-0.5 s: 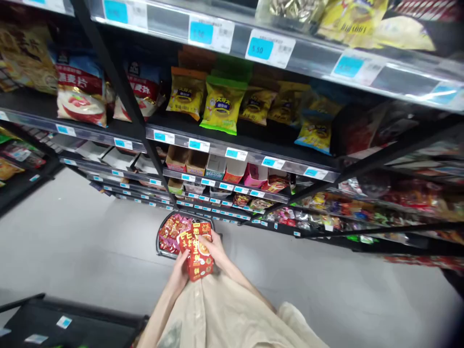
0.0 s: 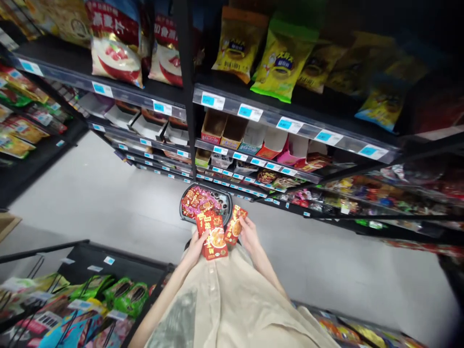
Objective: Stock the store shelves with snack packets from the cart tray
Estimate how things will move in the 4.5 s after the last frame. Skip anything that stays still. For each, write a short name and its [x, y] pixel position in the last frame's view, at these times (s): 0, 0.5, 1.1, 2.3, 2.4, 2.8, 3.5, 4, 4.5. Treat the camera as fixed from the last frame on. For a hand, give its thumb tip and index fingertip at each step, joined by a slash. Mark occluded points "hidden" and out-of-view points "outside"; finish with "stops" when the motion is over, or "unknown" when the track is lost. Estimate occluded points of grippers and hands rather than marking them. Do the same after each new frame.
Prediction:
red snack packets: [212, 236] [196, 237] [197, 219] [262, 208] [266, 207] [266, 209] [267, 208] [263, 210] [273, 216]
red snack packet: [235, 224] [250, 224] [214, 231] [285, 221] [288, 221] [293, 219] [289, 226] [288, 222] [300, 225]
left hand: [209, 230]/[209, 226] [193, 232]/[193, 229] [203, 223]/[197, 218] [272, 212]/[262, 206] [273, 210]/[264, 206] [267, 204]/[260, 203] [277, 211]/[266, 208] [262, 204]/[256, 204] [272, 208]/[266, 210]
right hand: [240, 217]/[239, 215] [241, 213]/[237, 211] [216, 223]/[220, 219] [291, 212]/[284, 210] [292, 213]/[286, 211] [299, 212]/[294, 208] [293, 214]/[287, 211] [295, 213]/[290, 210] [299, 212]/[294, 210]

